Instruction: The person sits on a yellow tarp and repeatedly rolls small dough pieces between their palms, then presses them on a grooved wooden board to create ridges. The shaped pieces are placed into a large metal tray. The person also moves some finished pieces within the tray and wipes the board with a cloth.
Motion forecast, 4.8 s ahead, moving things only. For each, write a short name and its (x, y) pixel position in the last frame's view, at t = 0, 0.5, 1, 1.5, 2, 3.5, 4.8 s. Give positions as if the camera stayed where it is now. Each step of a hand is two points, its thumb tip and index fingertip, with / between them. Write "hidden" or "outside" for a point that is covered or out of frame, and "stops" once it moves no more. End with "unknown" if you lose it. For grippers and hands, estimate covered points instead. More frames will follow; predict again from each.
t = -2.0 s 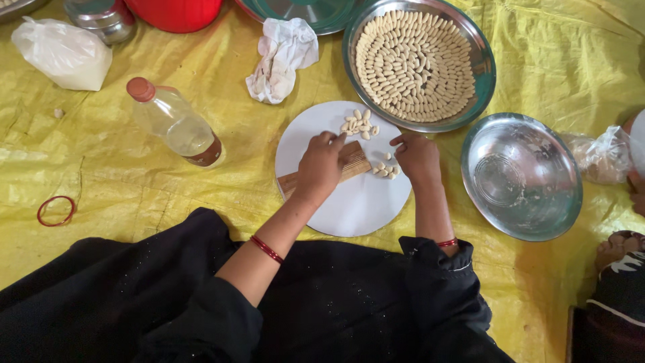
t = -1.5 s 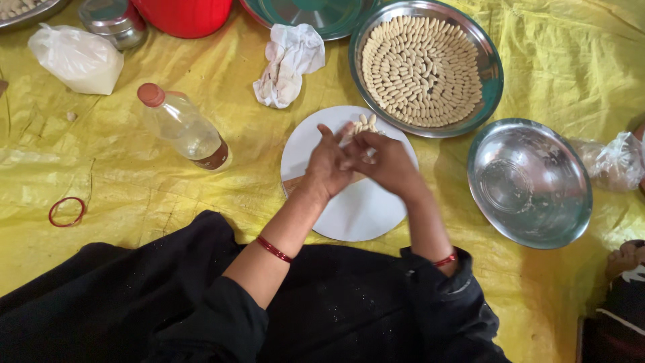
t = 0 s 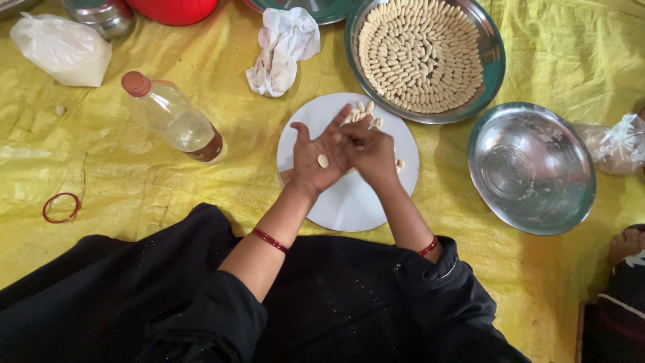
small dough piece: (322, 160) (342, 157) (358, 154) (362, 153) (364, 150) hidden hidden
left hand: (286, 118)/(347, 110) (314, 123)/(331, 121) (349, 159)/(349, 148) (343, 158)/(345, 149) (340, 158)/(346, 151) (325, 111)/(361, 118) (372, 139)/(409, 130)
right hand: (331, 140)/(332, 126) (356, 148)/(362, 141) (354, 156)/(366, 139) (363, 150)/(381, 128) (365, 153)/(373, 145) (328, 160)/(330, 132) (335, 170)/(337, 121)

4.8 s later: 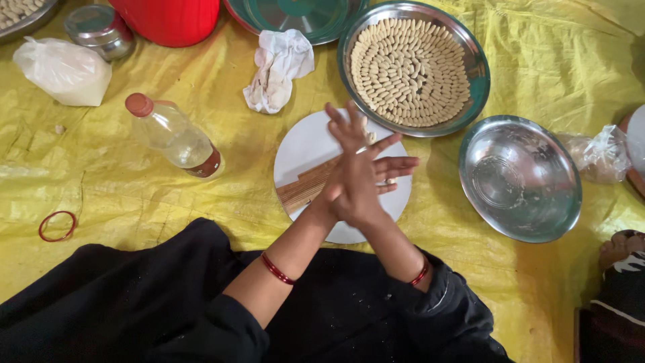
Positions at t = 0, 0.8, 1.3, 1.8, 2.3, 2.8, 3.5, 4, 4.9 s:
small dough piece: hidden (339, 185) (323, 164) (337, 163) (348, 162) (357, 159) hidden hidden hidden
left hand: (359, 146)/(396, 136) (309, 137)/(364, 138) (279, 126)/(326, 112) (329, 154)/(334, 140) (330, 151)/(333, 144) (330, 150)/(332, 145) (330, 151)/(332, 145) (330, 153)/(332, 149) (325, 138)/(375, 149)
right hand: (323, 176)/(325, 128) (369, 140)/(329, 113) (325, 170)/(328, 157) (343, 167)/(351, 164) (348, 161)/(361, 146) (366, 150)/(373, 144) (385, 157)/(388, 147) (389, 182)/(388, 166) (307, 177)/(305, 122)

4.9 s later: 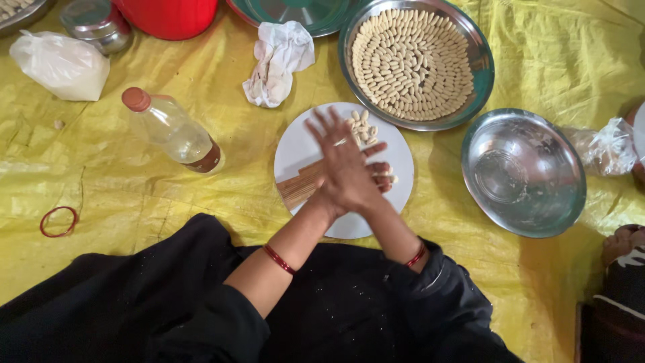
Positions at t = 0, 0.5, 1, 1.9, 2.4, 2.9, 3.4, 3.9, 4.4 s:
grooved wooden board: (313, 179) (313, 179) (313, 179) (313, 179) (323, 173) (328, 169) stops
small dough piece: hidden (346, 178) (351, 162) (359, 139) (366, 155) (360, 159) (353, 163) (367, 151) hidden
left hand: (326, 136)/(377, 147) (315, 143)/(336, 131) (334, 142)/(364, 145) (332, 127)/(348, 130) (333, 167)/(337, 155) (334, 162)/(338, 149) (332, 162)/(336, 154) stops
right hand: (306, 177)/(305, 119) (349, 152)/(314, 116) (331, 150)/(335, 115) (367, 139)/(366, 134) (362, 162)/(366, 150) (349, 167)/(353, 159) (354, 159)/(368, 140) (372, 148)/(381, 134) (400, 134)/(389, 122)

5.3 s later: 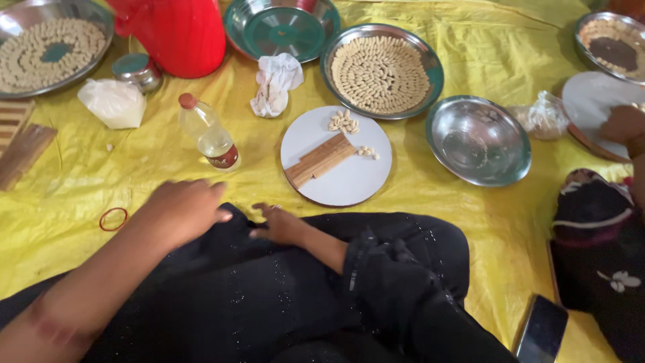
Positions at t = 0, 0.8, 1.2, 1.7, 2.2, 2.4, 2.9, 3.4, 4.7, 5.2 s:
small dough piece: hidden hidden hidden hidden hidden hidden (301, 174) hidden hidden (324, 152)
left hand: (228, 216)/(214, 196) outside outside outside (89, 325)/(85, 316) (214, 192)/(225, 193) (293, 149)/(317, 149) (291, 142)/(320, 139) (281, 128)/(298, 126) (309, 173)/(310, 146)
right hand: (253, 236)/(255, 205) (274, 302)/(285, 291) (265, 304)/(273, 295) (288, 287)/(293, 279) (364, 183)/(364, 170) (370, 181)/(375, 168) (303, 167)/(300, 151) (270, 177)/(264, 136) (311, 148)/(309, 142) (325, 151)/(327, 146)

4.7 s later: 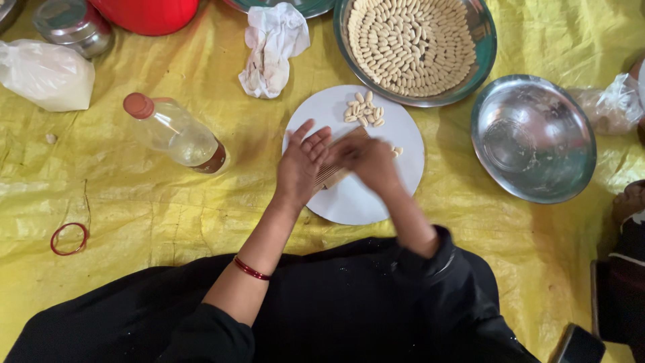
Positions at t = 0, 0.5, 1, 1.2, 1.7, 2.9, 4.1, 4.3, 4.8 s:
small dough piece: hidden (352, 153) (354, 146) (357, 143) (363, 143) hidden hidden hidden hidden
left hand: (294, 133)/(317, 121) (331, 189)/(334, 152) (334, 190)/(333, 168) (332, 190)/(333, 163) (333, 189)/(334, 155) (316, 152)/(359, 139) (308, 144)/(340, 160) (280, 143)/(335, 129) (287, 135)/(326, 123)
right hand: (336, 160)/(334, 151) (353, 152)/(356, 144) (353, 147)/(371, 126) (356, 143)/(375, 122) (361, 147)/(366, 139) (301, 202)/(285, 151) (280, 196)/(265, 162) (314, 161)/(307, 141) (334, 155)/(341, 149)

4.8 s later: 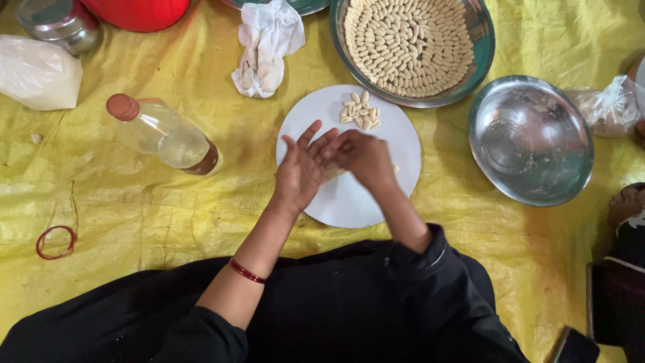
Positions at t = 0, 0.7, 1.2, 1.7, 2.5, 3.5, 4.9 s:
small dough piece: hidden hidden (346, 150) (358, 145) (372, 135) hidden hidden
left hand: (282, 134)/(322, 123) (330, 189)/(329, 153) (325, 184)/(326, 152) (326, 184)/(327, 156) (327, 185)/(327, 152) (300, 145)/(341, 135) (312, 243)/(314, 239)
right hand: (330, 155)/(337, 149) (344, 156)/(351, 147) (349, 146)/(357, 131) (365, 140)/(368, 131) (366, 137)/(368, 130) (287, 187)/(280, 148) (347, 138)/(350, 136)

